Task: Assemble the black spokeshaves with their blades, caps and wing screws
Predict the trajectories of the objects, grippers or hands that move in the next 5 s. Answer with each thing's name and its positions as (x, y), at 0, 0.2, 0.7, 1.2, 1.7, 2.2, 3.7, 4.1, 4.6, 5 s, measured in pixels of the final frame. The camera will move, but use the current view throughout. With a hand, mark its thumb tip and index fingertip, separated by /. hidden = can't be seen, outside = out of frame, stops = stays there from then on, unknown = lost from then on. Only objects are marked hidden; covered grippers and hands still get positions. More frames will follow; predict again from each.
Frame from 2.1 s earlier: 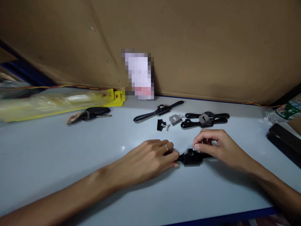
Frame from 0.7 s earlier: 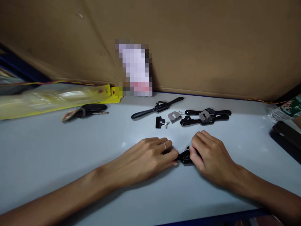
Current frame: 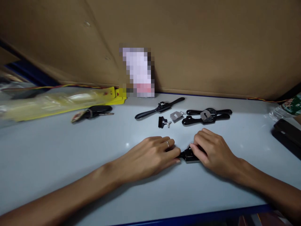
right hand: (192, 143)/(194, 152) (192, 143)/(193, 150) (194, 144)/(197, 153) (193, 145)/(191, 150) (199, 144)/(193, 151) (200, 150)/(193, 159) (203, 143)/(191, 145) (196, 144)/(186, 148) (199, 142)/(187, 146) (199, 142)/(189, 147)

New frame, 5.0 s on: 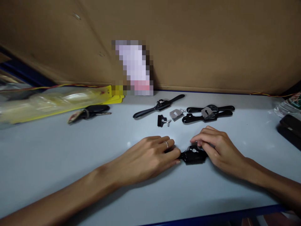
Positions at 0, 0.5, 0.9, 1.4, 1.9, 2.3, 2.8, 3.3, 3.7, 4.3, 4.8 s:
black spokeshave: (194, 156) (192, 156) (192, 156) (192, 155) (193, 155) (191, 155) (189, 158) (189, 160) (190, 156) (171, 116) (166, 108)
silver wing screw: (194, 151) (194, 150) (193, 149) (193, 150) (193, 149) (193, 150) hidden hidden hidden (170, 110) (165, 104)
left hand: (179, 158)/(172, 159) (180, 157)/(172, 159) (180, 158)/(171, 159) (180, 158)/(181, 149) (178, 158)/(183, 149) (178, 158)/(184, 149) (179, 159)/(184, 151) (178, 159)/(174, 163) (179, 157)/(182, 152) (161, 123)/(153, 125) (156, 118)/(152, 112)
right hand: (201, 140)/(191, 146) (203, 149)/(198, 160) (203, 150)/(194, 157) (202, 148)/(198, 155) (203, 160)/(195, 152) (193, 155)/(190, 151) (195, 148)/(188, 150) (193, 151)/(188, 156) (192, 144)/(191, 147) (222, 107)/(218, 115) (166, 137)/(164, 120)

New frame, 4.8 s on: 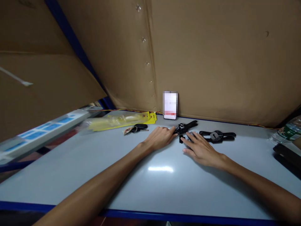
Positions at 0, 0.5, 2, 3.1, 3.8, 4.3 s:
black spokeshave: (215, 139) (215, 139) (220, 147) (208, 164) (206, 164) (206, 166)
slotted steel blade: (192, 134) (192, 134) (192, 134) (208, 147) (213, 158) (212, 157)
black spokeshave cap: (182, 139) (187, 155) (199, 149) stops
left hand: (175, 137)/(172, 132) (176, 135)/(173, 135) (183, 144)/(183, 144) (193, 167)/(187, 169) (196, 168)/(186, 168) (196, 170)/(186, 169)
right hand: (183, 151)/(182, 139) (188, 176)/(187, 154) (230, 153)/(228, 151) (211, 151)/(206, 149) (213, 153)/(213, 149) (212, 162)/(213, 158)

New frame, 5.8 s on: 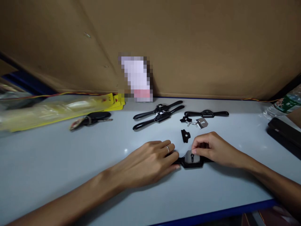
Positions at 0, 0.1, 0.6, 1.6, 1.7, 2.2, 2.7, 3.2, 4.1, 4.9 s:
black spokeshave cap: (186, 136) (186, 136) (186, 136) (191, 160) stops
silver wing screw: (195, 123) (195, 123) (195, 123) (195, 123) (195, 123) (197, 128) (194, 149) (191, 154) stops
right hand: (192, 152)/(195, 157) (192, 152)/(194, 157) (188, 134)/(193, 140) (195, 143)/(198, 150) (199, 129)/(198, 131) (198, 130)/(196, 130) (193, 150)/(195, 152) (190, 155)/(192, 158) (189, 151)/(196, 156) (189, 146)/(191, 151)

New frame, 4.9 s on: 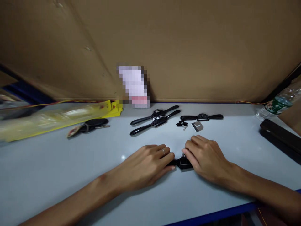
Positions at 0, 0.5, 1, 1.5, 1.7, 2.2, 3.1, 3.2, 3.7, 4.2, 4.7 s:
right hand: (185, 149)/(187, 154) (184, 151)/(186, 159) (184, 151)/(190, 157) (184, 150)/(186, 156) (186, 157)/(184, 162) (186, 155)/(191, 159) (190, 153)/(192, 160) (190, 151)/(193, 161) (188, 155)/(203, 162) (190, 147)/(209, 159) (191, 147)/(203, 157)

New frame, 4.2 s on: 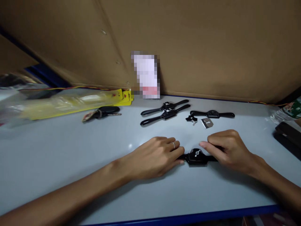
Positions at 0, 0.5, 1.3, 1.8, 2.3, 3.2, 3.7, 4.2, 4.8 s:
black spokeshave: (197, 158) (197, 159) (197, 159) (196, 157) (195, 158) (191, 157) (189, 159) (189, 161) (165, 130)
black spokeshave cap: (197, 157) (197, 157) (197, 157) (197, 157) (197, 157) (192, 156) hidden hidden (166, 129)
silver wing screw: (198, 153) (197, 154) (197, 153) (197, 153) (197, 153) (193, 152) hidden hidden (166, 126)
left hand: (184, 159)/(176, 158) (184, 159)/(176, 159) (184, 159)/(176, 159) (183, 159)/(175, 160) (181, 159)/(175, 160) (185, 164)/(180, 154) (186, 163)/(178, 162) (183, 163)/(176, 162) (156, 135)/(153, 137)
right hand: (201, 144)/(220, 158) (202, 144)/(213, 155) (204, 134)/(206, 147) (208, 134)/(216, 150) (203, 141)/(204, 149) (199, 159)/(195, 155) (191, 153)/(195, 158) (189, 150)/(194, 156) (225, 119)/(219, 118)

